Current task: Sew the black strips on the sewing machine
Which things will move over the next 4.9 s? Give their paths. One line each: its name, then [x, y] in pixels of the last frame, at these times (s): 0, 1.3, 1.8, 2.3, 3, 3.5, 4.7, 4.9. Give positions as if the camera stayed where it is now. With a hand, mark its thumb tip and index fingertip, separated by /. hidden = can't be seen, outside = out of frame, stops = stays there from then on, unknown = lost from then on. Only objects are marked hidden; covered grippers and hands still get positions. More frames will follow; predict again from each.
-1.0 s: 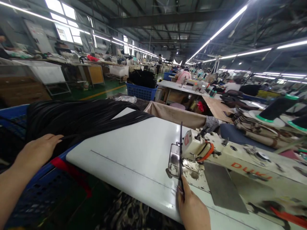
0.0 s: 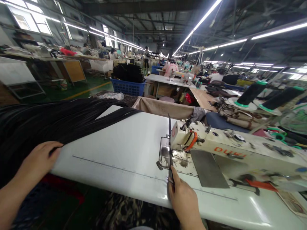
black strip: [171, 167] [170, 173] [169, 168] [168, 148] [168, 130] [169, 123] [170, 118] [159, 121]
small metal thread snips: hidden [189, 179] [196, 179] [195, 180] [194, 181] stops
left hand: [69, 146]/[70, 145] [174, 181]/[172, 163] [176, 184]/[172, 163] [176, 184]/[172, 163] [174, 182]/[171, 162] [172, 169]/[172, 157] [170, 147]/[173, 144] [171, 148]/[172, 145]
right hand: [173, 180]/[172, 167] [180, 174]/[180, 171] [183, 174]/[183, 174] unknown

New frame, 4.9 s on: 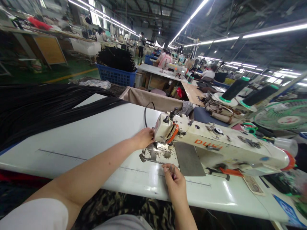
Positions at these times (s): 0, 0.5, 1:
black strip: [145, 112] [135, 117] [139, 126]
left hand: [156, 140]/[158, 137] [151, 144]/[151, 144] [150, 153]/[152, 153]

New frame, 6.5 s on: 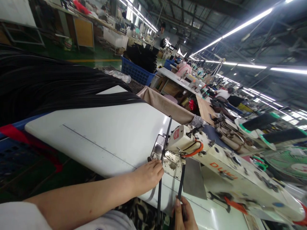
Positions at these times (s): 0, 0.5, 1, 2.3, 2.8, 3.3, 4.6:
black strip: [162, 165] [164, 152] [169, 134] [173, 122] [172, 123] [171, 124] [143, 121]
black strip: hidden [177, 193] [173, 193] [163, 195] [157, 184] [158, 181] [164, 164]
left hand: [160, 173]/[162, 169] [159, 173]/[162, 168] [158, 171]/[162, 167] [160, 145]/[164, 142] unknown

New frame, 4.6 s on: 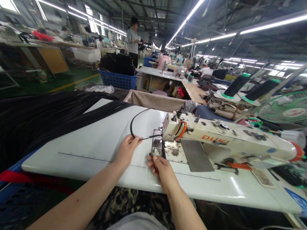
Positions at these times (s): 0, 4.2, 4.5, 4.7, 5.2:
black strip: [164, 153] hidden [163, 147] [163, 142] [162, 129]
small metal thread snips: [154, 162] hidden hidden hidden [174, 173]

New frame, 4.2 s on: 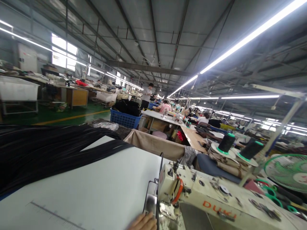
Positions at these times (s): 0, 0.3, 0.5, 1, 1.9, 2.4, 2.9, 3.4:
black strip: hidden [157, 209] [157, 201] [158, 180] [159, 169] [160, 166] [155, 160] [139, 162]

